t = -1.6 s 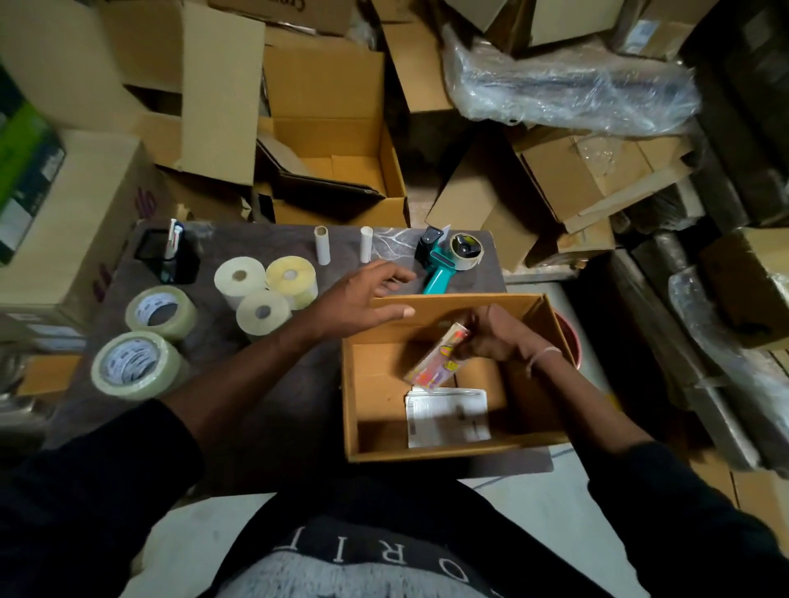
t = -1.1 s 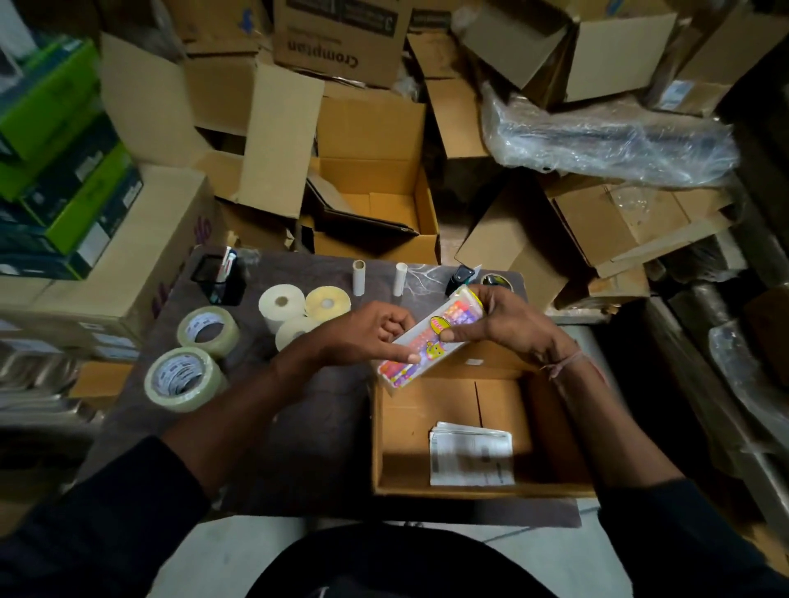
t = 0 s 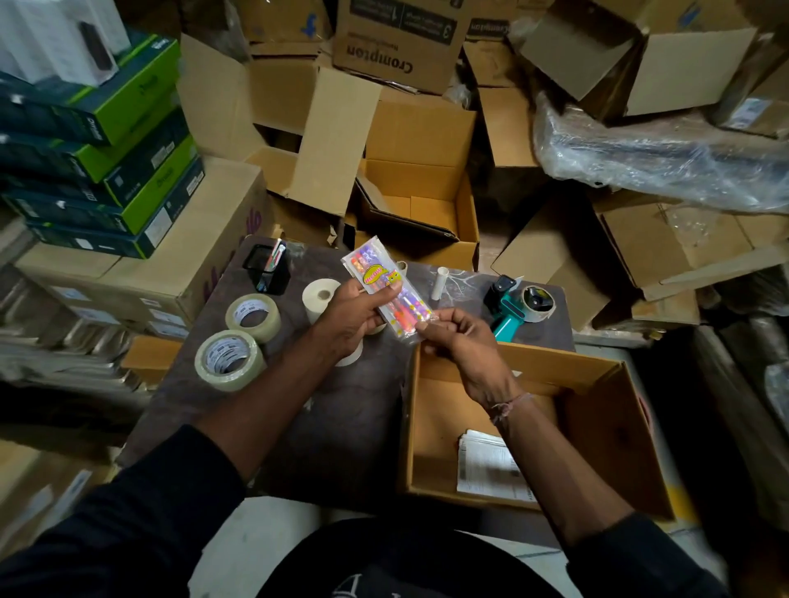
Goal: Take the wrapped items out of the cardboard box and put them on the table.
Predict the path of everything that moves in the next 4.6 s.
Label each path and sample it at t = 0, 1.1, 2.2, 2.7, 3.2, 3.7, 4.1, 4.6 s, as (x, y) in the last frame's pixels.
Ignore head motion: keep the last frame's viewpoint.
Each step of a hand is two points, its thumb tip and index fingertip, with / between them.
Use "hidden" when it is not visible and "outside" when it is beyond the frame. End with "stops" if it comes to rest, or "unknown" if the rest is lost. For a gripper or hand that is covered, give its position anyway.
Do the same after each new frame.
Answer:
plastic pen packet with yellow header: (387, 287) (374, 288) (383, 293) (386, 293) (374, 301) (247, 284) (218, 305) (201, 308)
bunch of orange and purple pens: (392, 295) (392, 297) (398, 299) (399, 298) (393, 308) (335, 283) (275, 239) (268, 259)
left hand: (399, 288)/(397, 282) (373, 285)/(382, 277) (378, 293)/(383, 287) (385, 293)/(389, 289) (353, 297)/(352, 289) (229, 282)/(233, 282) (202, 297)/(201, 296) (184, 297)/(184, 293)
right hand: (418, 329)/(424, 323) (417, 313)/(426, 305) (427, 317)/(428, 314) (436, 306)/(432, 308) (435, 314)/(428, 312) (367, 287)/(363, 283) (284, 235)/(289, 237) (258, 236)/(269, 237)

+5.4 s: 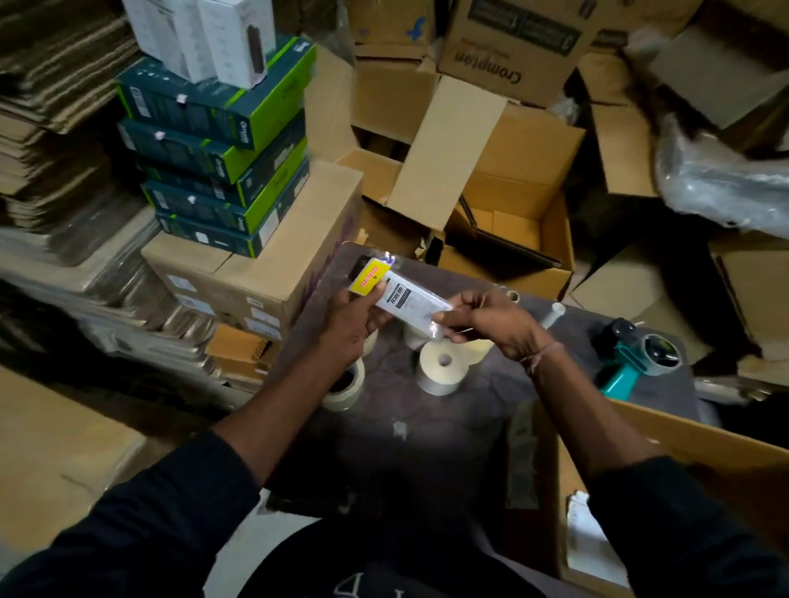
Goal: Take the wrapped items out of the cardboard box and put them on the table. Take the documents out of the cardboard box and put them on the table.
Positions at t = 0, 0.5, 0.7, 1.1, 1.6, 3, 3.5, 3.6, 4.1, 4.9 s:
plastic pen packet with yellow header: (402, 297) (624, 311) (741, 354) outside (752, 487) hidden hidden hidden hidden hidden
stack of white printed documents: (592, 543) (592, 543) (592, 543) (592, 543) (592, 543) (611, 523) (649, 398) (638, 390) (578, 388) (521, 350)
left hand: (384, 287)/(385, 285) (576, 341)/(567, 339) (658, 401)/(655, 384) (699, 443)/(699, 425) (688, 442)/(689, 421) (638, 410)/(634, 388) (630, 379)/(634, 389) (638, 407)/(632, 393) (569, 377)/(568, 361) (516, 342)/(513, 329)
right hand: (438, 318)/(445, 321) (662, 339)/(677, 340) outside outside (777, 506)/(762, 499) (643, 522)/(635, 499) (703, 417)/(685, 399) (691, 406)/(677, 388) (648, 391)/(634, 372) (565, 375)/(579, 382)

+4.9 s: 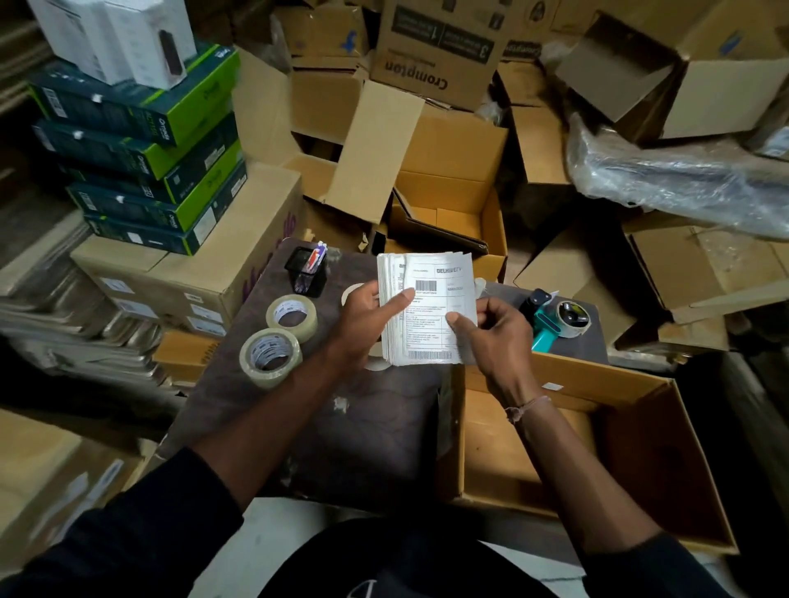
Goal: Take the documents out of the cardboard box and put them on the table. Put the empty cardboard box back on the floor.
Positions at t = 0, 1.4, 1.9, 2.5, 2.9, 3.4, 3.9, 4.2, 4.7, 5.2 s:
stack of white printed documents: (427, 308) (426, 300) (368, 325) (344, 398) (318, 418) (270, 428) (269, 427) (256, 412) stops
left hand: (410, 295)/(411, 286) (386, 301)/(390, 289) (351, 327)/(345, 306) (320, 414)/(315, 387) (301, 429)/(298, 409) (239, 445)/(229, 444) (242, 433)/(225, 427) (316, 404)/(307, 406) (440, 332)/(441, 333) (549, 326)/(550, 323)
right hand: (453, 319)/(464, 323) (461, 311)/(475, 301) (383, 344)/(389, 323) (355, 419)/(359, 392) (342, 410)/(339, 398) (290, 417)/(301, 407) (315, 415)/(317, 407) (356, 370)/(348, 363) (516, 339)/(514, 327) (620, 340)/(615, 329)

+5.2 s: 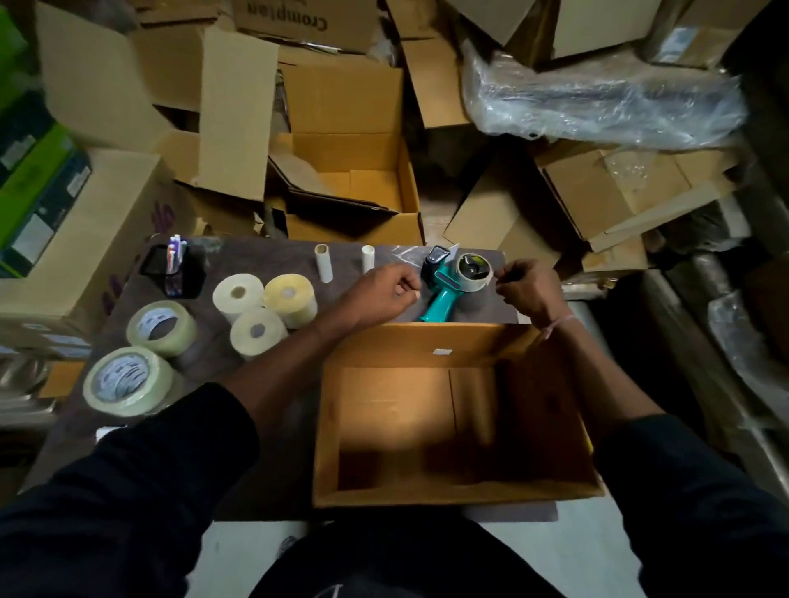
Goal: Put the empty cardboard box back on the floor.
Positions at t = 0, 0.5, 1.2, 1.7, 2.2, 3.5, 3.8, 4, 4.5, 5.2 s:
open flapless cardboard box: (454, 413) (454, 413) (454, 413) (454, 413) (454, 413) (454, 413) (454, 413) (454, 413) (434, 413) (589, 455)
nearly used-up tape roll: (472, 271) (472, 268) (461, 283) (461, 283) (460, 282) hidden hidden hidden hidden hidden
left hand: (416, 292)/(418, 289) (446, 297)/(431, 296) (447, 305)/(432, 244) (445, 306)/(442, 252) (446, 307)/(442, 253) (489, 308)/(484, 298) (485, 312)/(479, 312) (486, 313)/(472, 319) (424, 345)/(425, 325) (541, 411)/(539, 395)
right hand: (500, 292)/(496, 281) (474, 278)/(484, 249) (456, 289)/(462, 266) (473, 280)/(474, 268) (471, 285)/(464, 258) unknown

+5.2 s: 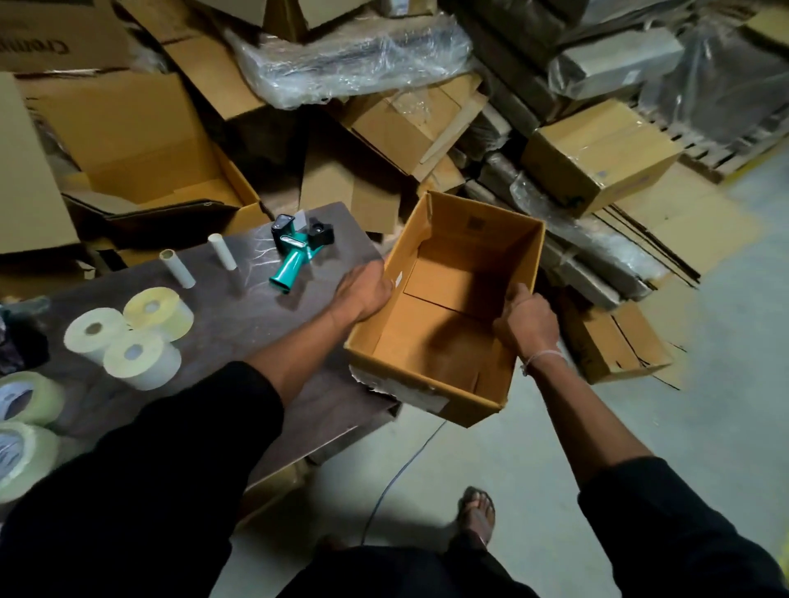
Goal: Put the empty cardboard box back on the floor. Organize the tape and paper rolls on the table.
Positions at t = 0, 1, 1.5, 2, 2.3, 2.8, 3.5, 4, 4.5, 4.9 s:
open flapless cardboard box: (446, 302) (505, 386) (470, 412) (448, 410) (449, 404) (452, 418) stops
left hand: (391, 278)/(388, 271) (501, 331)/(497, 336) unknown
right hand: (504, 319)/(514, 297) (562, 388)/(557, 391) (506, 414)/(505, 417) (473, 425)/(473, 424) (489, 408)/(486, 410) (544, 358)/(540, 339) (417, 319)/(412, 299) (305, 312)/(298, 298) (192, 336)/(196, 291) (157, 363)/(174, 287)

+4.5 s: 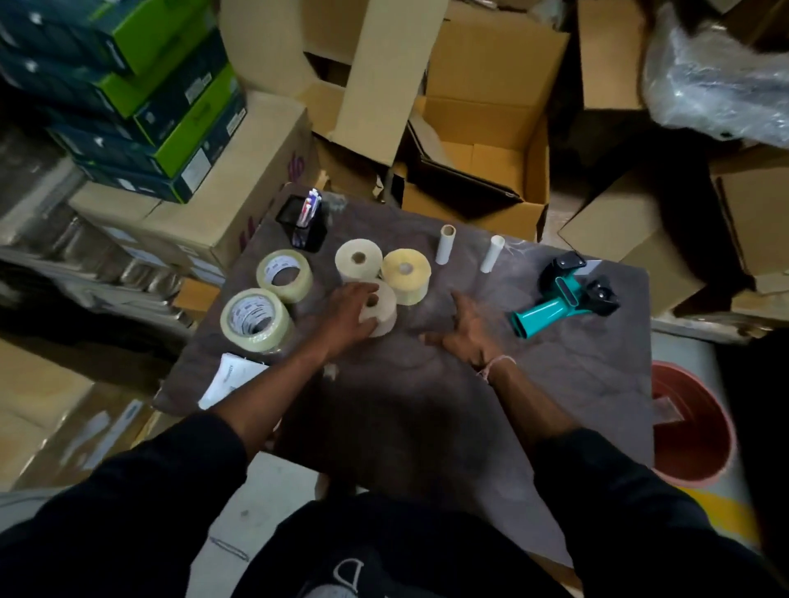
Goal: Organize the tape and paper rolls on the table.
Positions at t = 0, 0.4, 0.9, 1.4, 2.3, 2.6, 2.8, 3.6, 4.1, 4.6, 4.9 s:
large clear tape roll: (255, 319) (255, 319) (255, 319) (255, 319) (274, 257) (280, 262) stops
white paper roll: (376, 307) (373, 305) (362, 299) (350, 298) (356, 290) stops
yellow paper roll: (406, 274) (405, 272) (397, 268) (391, 262) stops
left hand: (377, 320)/(371, 288) (363, 327)/(363, 253) (349, 315)/(354, 248) (288, 290)/(284, 260) (250, 256)/(251, 255) (258, 256)/(261, 263) (259, 255)/(261, 260) (291, 303)/(292, 270) (359, 270)/(359, 226) (454, 258)/(463, 217) (448, 243)/(454, 232)
right hand: (420, 333)/(449, 288) (378, 325)/(432, 264) (366, 319)/(422, 261) (343, 311)/(368, 266) (277, 255)/(294, 264) (286, 256)/(303, 267) (284, 256)/(304, 266) (368, 315)/(379, 303) (509, 293)/(552, 259) (492, 266)/(501, 230) (498, 252)/(490, 232)

